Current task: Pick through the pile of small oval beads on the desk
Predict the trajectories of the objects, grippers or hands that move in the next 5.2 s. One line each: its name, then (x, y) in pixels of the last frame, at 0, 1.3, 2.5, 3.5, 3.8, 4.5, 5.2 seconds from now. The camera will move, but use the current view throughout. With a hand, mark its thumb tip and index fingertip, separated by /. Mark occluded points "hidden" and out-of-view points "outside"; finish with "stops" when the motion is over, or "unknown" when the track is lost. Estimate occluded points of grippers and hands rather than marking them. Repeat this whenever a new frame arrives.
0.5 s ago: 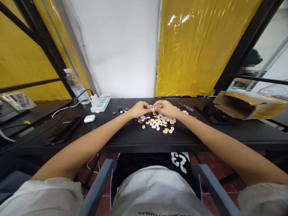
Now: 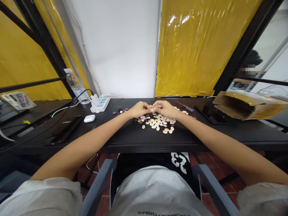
left hand: (154, 111)/(151, 113) (155, 112)/(152, 113) (155, 111)/(157, 108) (156, 111)/(157, 109) (155, 110)/(158, 107) (154, 108)/(157, 108) (155, 106)/(157, 103)
right hand: (153, 110)/(152, 109) (153, 112)/(154, 111) (154, 109)/(157, 104) (155, 108)/(157, 103) (155, 107)/(158, 103) (154, 105)/(157, 102) (152, 107)/(154, 105)

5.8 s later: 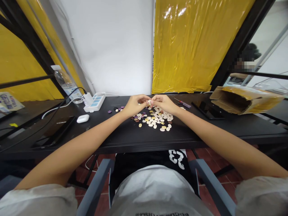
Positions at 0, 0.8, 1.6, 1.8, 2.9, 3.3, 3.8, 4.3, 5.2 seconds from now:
pale pinkish-white oval bead: (149, 102) (150, 103) (116, 110) stops
left hand: (151, 102)/(152, 101) (151, 105)/(152, 102) (114, 107)/(114, 107) (111, 110)/(112, 110) (136, 109)/(140, 110) (136, 111)/(141, 111) (141, 105)/(144, 107) (143, 107)/(147, 106) (146, 108)/(148, 105)
right hand: (149, 102)/(151, 105) (149, 101)/(150, 107) (150, 103)/(151, 108) (150, 103)/(150, 108) (153, 109)/(148, 107) (153, 109)/(148, 107) (152, 111)/(149, 112) (152, 110)/(150, 111) (148, 108)/(149, 105)

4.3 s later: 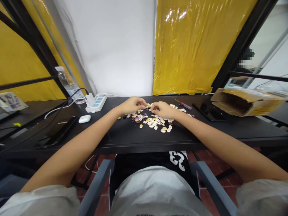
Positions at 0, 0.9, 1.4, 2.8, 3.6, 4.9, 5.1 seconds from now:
yellowish cream oval bead: (148, 106) (149, 107) (150, 107) (149, 105) (121, 109) hidden hidden
left hand: (144, 108)/(148, 107) (147, 109)/(149, 107) (149, 108)/(150, 107) (146, 106)/(148, 106) (117, 109)/(119, 110) (136, 110)/(140, 111) (136, 110)/(139, 111)
right hand: (153, 111)/(151, 112) (149, 109)/(150, 106) (150, 109)/(151, 105) (151, 107)/(152, 105) (158, 111)/(154, 110) (157, 107)/(153, 106) (156, 107)/(153, 106)

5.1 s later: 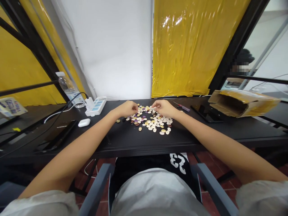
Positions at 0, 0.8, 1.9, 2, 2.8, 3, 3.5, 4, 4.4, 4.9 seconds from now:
left hand: (135, 112)/(138, 113) (134, 114)/(139, 114) (137, 113)/(140, 113) (137, 111)/(140, 111) (141, 112)/(143, 110) (141, 111)/(143, 110) (139, 107)/(142, 106) (138, 108)/(142, 104) (139, 109)/(142, 106) (140, 110)/(143, 108)
right hand: (155, 109)/(152, 109) (153, 110)/(151, 109) (154, 109)/(151, 109) (154, 109)/(151, 109) (155, 110)/(151, 110) (157, 110)/(151, 111) (157, 105)/(153, 104) (149, 110)/(144, 110) (149, 111)/(145, 111) (150, 112)/(147, 114)

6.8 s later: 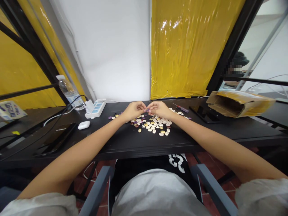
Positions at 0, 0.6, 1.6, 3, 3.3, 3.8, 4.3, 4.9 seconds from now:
left hand: (147, 111)/(147, 110) (145, 109)/(147, 108) (147, 111)/(148, 110) (149, 113)/(151, 111) (149, 113)/(151, 111) (131, 103)/(132, 107) (116, 110)/(118, 111) (135, 112)/(140, 112)
right hand: (148, 113)/(148, 109) (151, 110)/(148, 110) (148, 113)/(147, 110) (148, 114)/(149, 110) (148, 112)/(148, 109) (152, 109)/(149, 108) (153, 112)/(150, 113) (155, 113)/(151, 113)

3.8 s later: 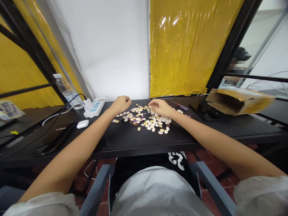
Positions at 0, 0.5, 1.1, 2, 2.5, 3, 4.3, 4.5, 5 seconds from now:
left hand: (130, 102)/(131, 105) (115, 109)/(117, 110) (135, 111)/(139, 111) (135, 112)/(139, 113) (132, 113)/(136, 114) (132, 114)/(135, 114) (143, 112)/(145, 110) (143, 112)/(145, 109) (145, 112)/(146, 109)
right hand: (151, 108)/(148, 107) (152, 110)/(149, 112) (154, 111)/(150, 111) (151, 108)/(148, 108) (153, 108)/(150, 108) (149, 111)/(146, 111) (149, 111)/(148, 110) (148, 111)/(148, 110) (146, 111)/(148, 110)

